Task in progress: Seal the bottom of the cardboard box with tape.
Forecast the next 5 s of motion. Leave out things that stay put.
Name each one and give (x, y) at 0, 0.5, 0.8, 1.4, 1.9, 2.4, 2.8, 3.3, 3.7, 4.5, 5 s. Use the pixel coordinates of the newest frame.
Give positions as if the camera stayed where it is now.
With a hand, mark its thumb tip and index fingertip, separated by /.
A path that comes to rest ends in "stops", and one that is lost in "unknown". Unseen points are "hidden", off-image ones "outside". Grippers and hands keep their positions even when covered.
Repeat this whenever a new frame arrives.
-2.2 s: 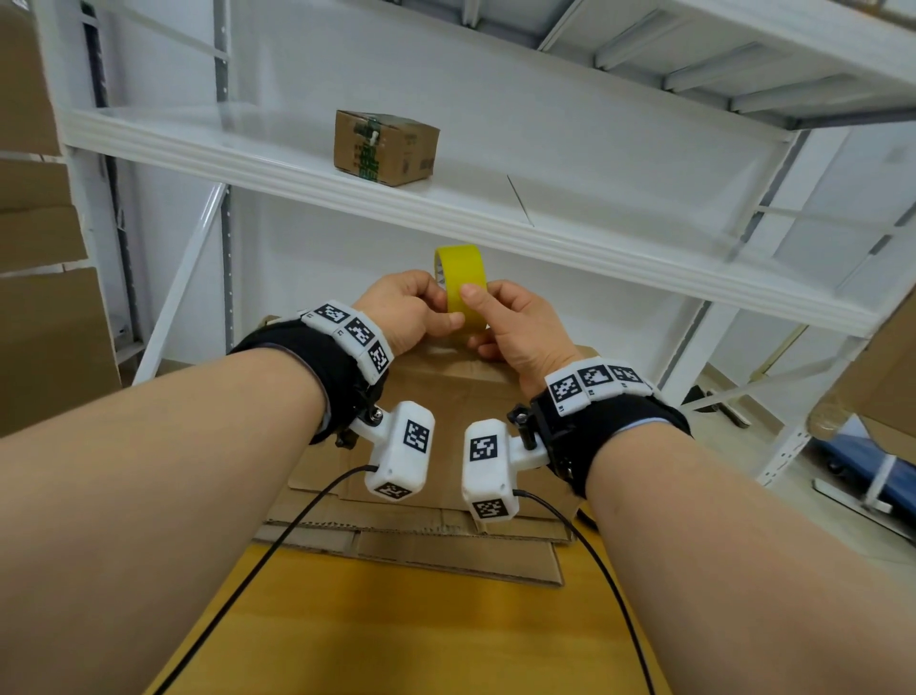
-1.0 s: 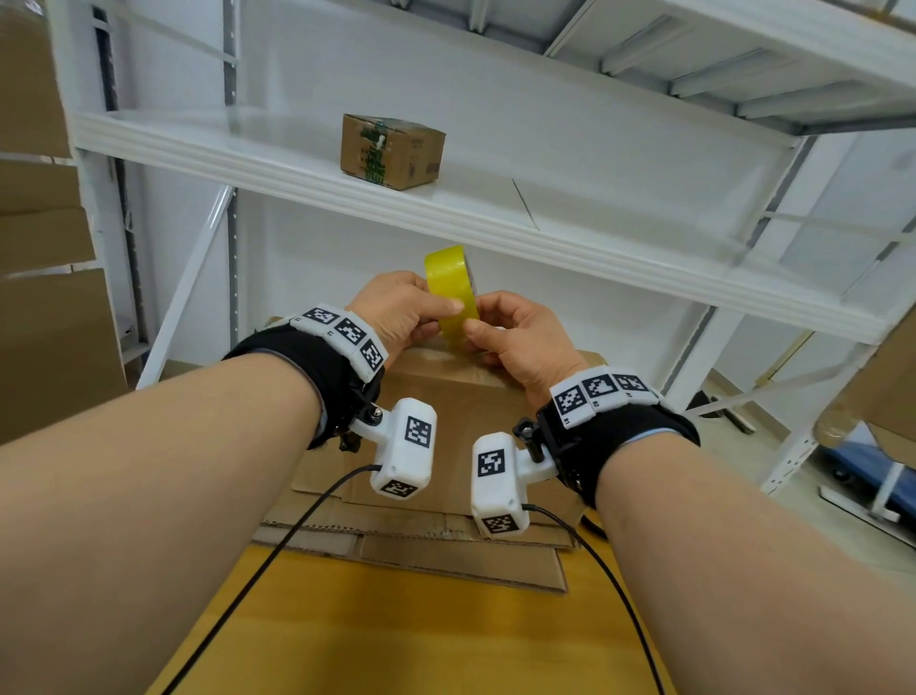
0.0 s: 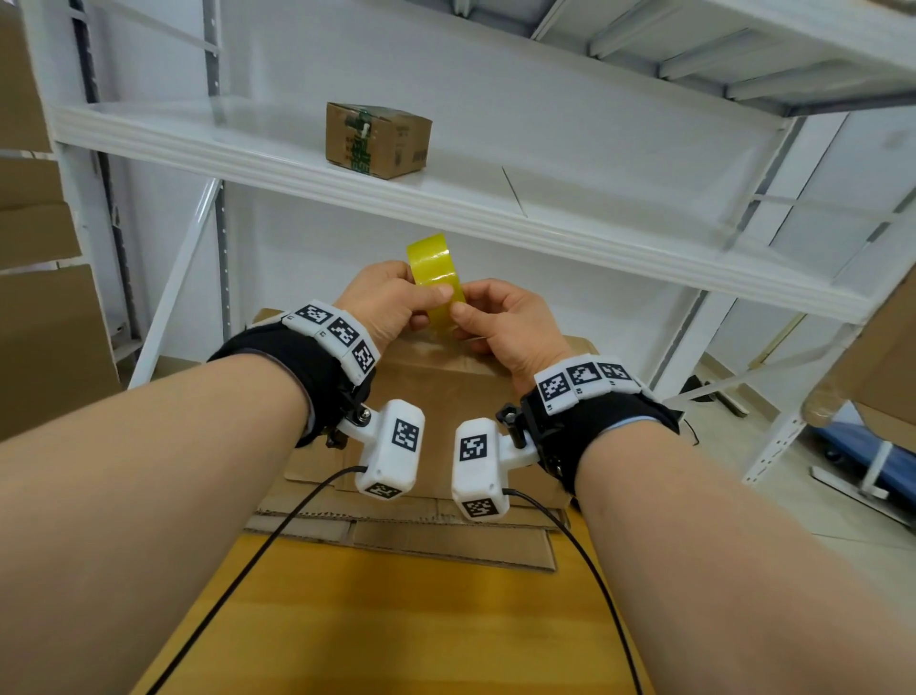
yellow tape roll: (435, 278) (436, 279) (435, 279) (439, 280) (449, 281) (447, 282) (449, 282) (450, 286) (455, 281) (465, 279) (467, 283)
left hand: (455, 290)/(446, 286) (447, 288)/(445, 276) (443, 304)/(446, 278) (445, 296)/(449, 276) (446, 270)/(455, 284) (433, 265)/(446, 281) (436, 257)/(447, 282) (428, 250)/(444, 279) (448, 262)/(455, 289) (475, 286)/(461, 291) (456, 272)/(461, 278)
right hand: (448, 309)/(450, 297) (449, 312)/(449, 298) (447, 311)/(448, 299) (450, 290)/(454, 297) (466, 292)/(468, 299) (460, 296)/(458, 297) (455, 277)/(462, 302) (462, 267)/(453, 293) (467, 287)/(467, 300) (471, 272)/(474, 290) (474, 273)/(496, 280)

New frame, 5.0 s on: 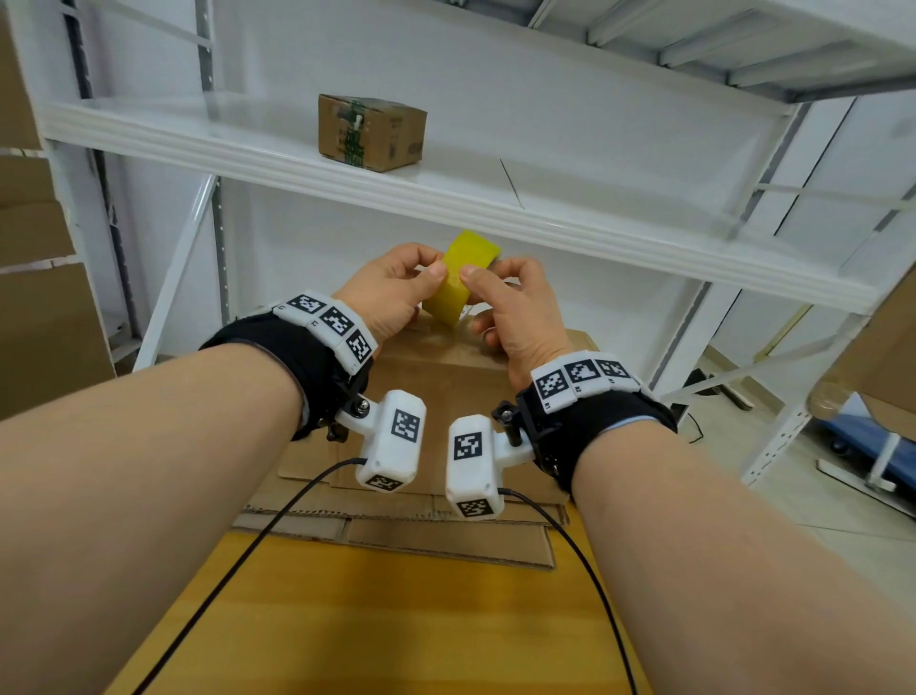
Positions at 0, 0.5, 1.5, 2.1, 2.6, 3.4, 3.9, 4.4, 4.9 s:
yellow tape roll: (459, 275) (453, 280) (449, 282) (448, 281) (450, 280) (459, 298) (470, 274) (445, 263) (455, 268)
left hand: (448, 264)/(453, 270) (441, 258)/(453, 270) (436, 263)/(415, 248) (426, 259)/(413, 251) (425, 261)/(411, 246) (444, 288)/(444, 283) (459, 280)/(451, 289) (453, 297)/(436, 298) (454, 293)/(438, 297)
right hand: (467, 265)/(490, 272) (459, 282)/(472, 232) (461, 287)/(462, 296) (453, 276)/(461, 297) (452, 277)/(459, 289) (467, 283)/(486, 270) (508, 255)/(474, 280) (458, 274)/(447, 278) (452, 273)/(450, 276)

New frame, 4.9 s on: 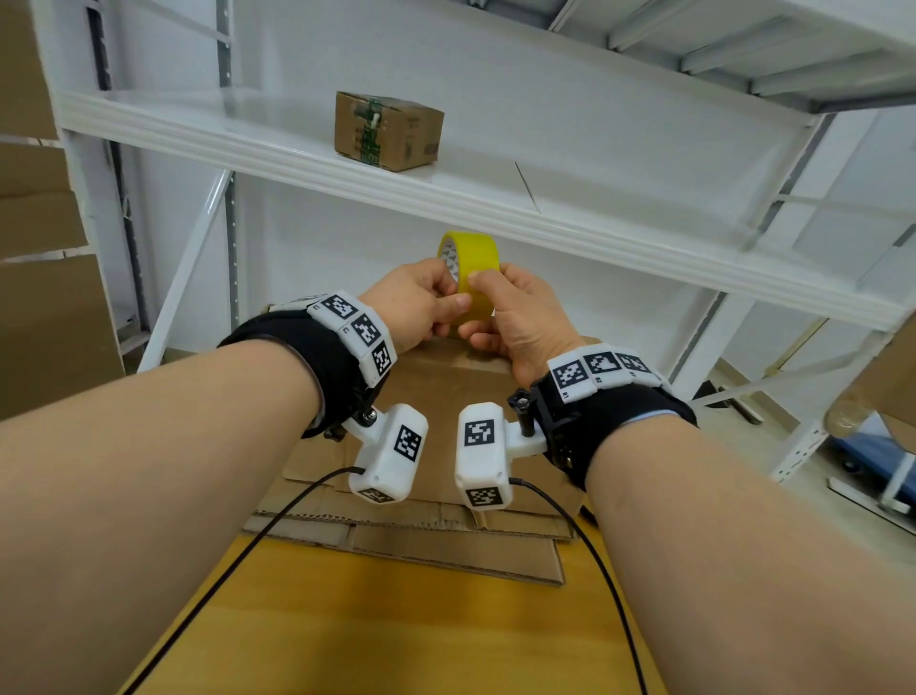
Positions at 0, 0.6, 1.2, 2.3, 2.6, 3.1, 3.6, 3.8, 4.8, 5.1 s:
left hand: (470, 297)/(453, 301) (467, 296)/(451, 299) (470, 303)/(455, 303) (466, 301)/(452, 303) (468, 295)/(453, 299) (460, 274)/(441, 269) (456, 263)/(448, 255) (453, 258)/(450, 262) (439, 242)/(451, 239) (436, 272)/(446, 224)
right hand: (468, 276)/(465, 279) (468, 278)/(463, 275) (467, 279)/(465, 276) (464, 287)/(461, 277) (473, 274)/(464, 279) (465, 289)/(453, 275) (460, 295)/(457, 275) (462, 295)/(458, 277) (466, 285)/(462, 283) (458, 285)/(459, 281)

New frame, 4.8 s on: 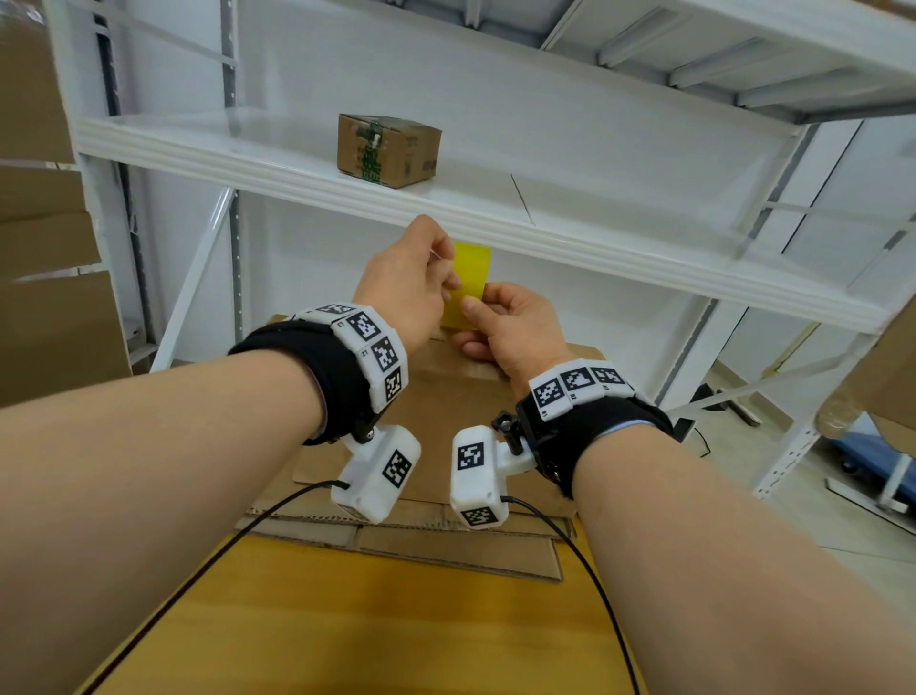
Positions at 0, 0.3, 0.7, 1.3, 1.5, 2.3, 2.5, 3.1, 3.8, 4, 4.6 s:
left hand: (439, 259)/(450, 256) (436, 287)/(445, 243) (448, 279)/(439, 246) (448, 304)/(457, 251) (453, 306)/(441, 245) (441, 296)/(426, 251) (443, 298)/(424, 253) (445, 278)/(440, 282) (447, 269)/(442, 288) stops
right hand: (464, 298)/(461, 296) (457, 299)/(458, 294) (464, 281)/(454, 294) (462, 259)/(458, 274) (466, 270)/(459, 278) (447, 310)/(453, 296) (451, 312)/(453, 299) (444, 277)/(458, 303) (459, 289)/(452, 289) (461, 293)/(452, 288) (464, 293)/(454, 295)

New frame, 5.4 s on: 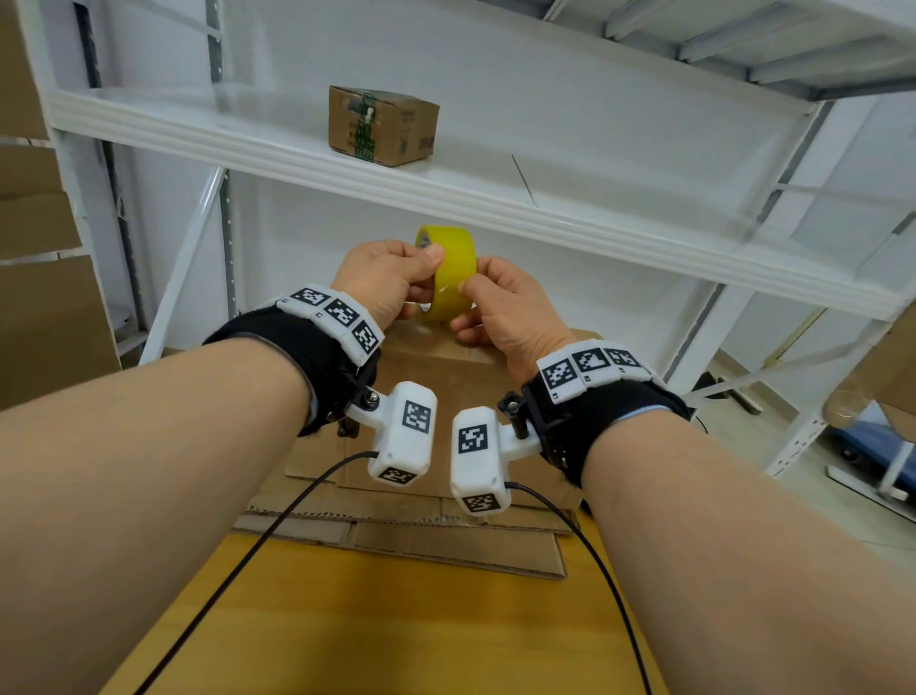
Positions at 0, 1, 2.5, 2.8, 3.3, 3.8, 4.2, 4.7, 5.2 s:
right hand: (460, 280)/(452, 277) (461, 292)/(451, 279) (462, 290)/(451, 278) (455, 281)/(453, 279) (456, 281)/(453, 278) (452, 278)/(452, 276) (457, 284)/(453, 277) (447, 267)/(448, 280) (451, 273)/(448, 281)

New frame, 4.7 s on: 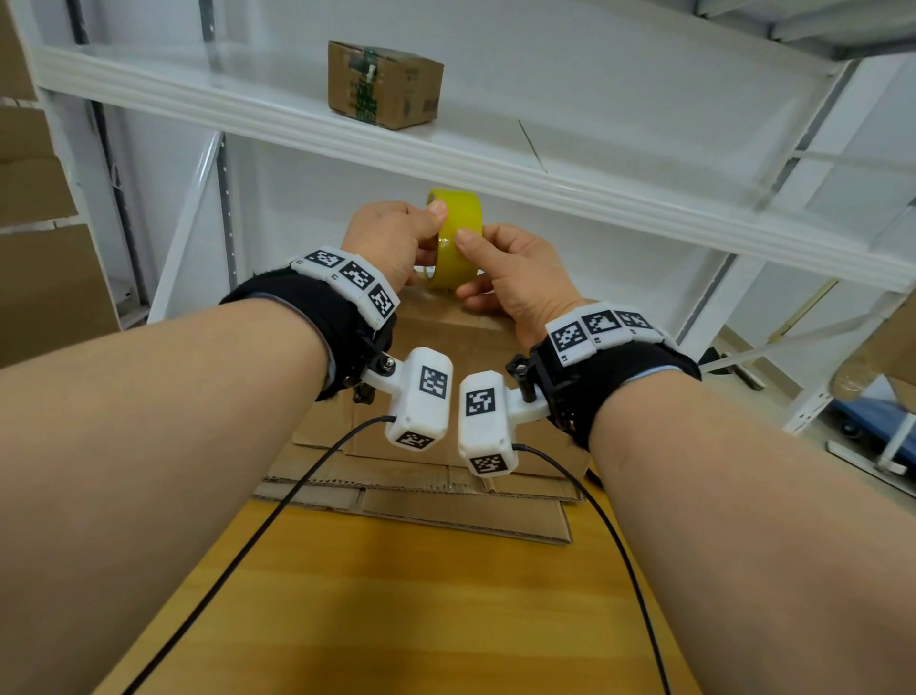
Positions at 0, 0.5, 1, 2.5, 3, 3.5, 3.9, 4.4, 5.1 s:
left hand: (446, 201)/(437, 226) (448, 200)/(441, 227) (451, 206)/(440, 232) (449, 205)/(439, 230) (449, 206)/(438, 233) (445, 203)/(438, 229) (417, 179)/(421, 201) (442, 192)/(446, 185) (446, 201)/(440, 204)
right hand: (456, 231)/(456, 245) (460, 237)/(457, 246) (464, 236)/(459, 248) (468, 243)/(456, 244) (469, 246)/(457, 246) (480, 250)/(454, 242) (458, 263)/(446, 241) (467, 253)/(463, 233) (466, 265)/(458, 240)

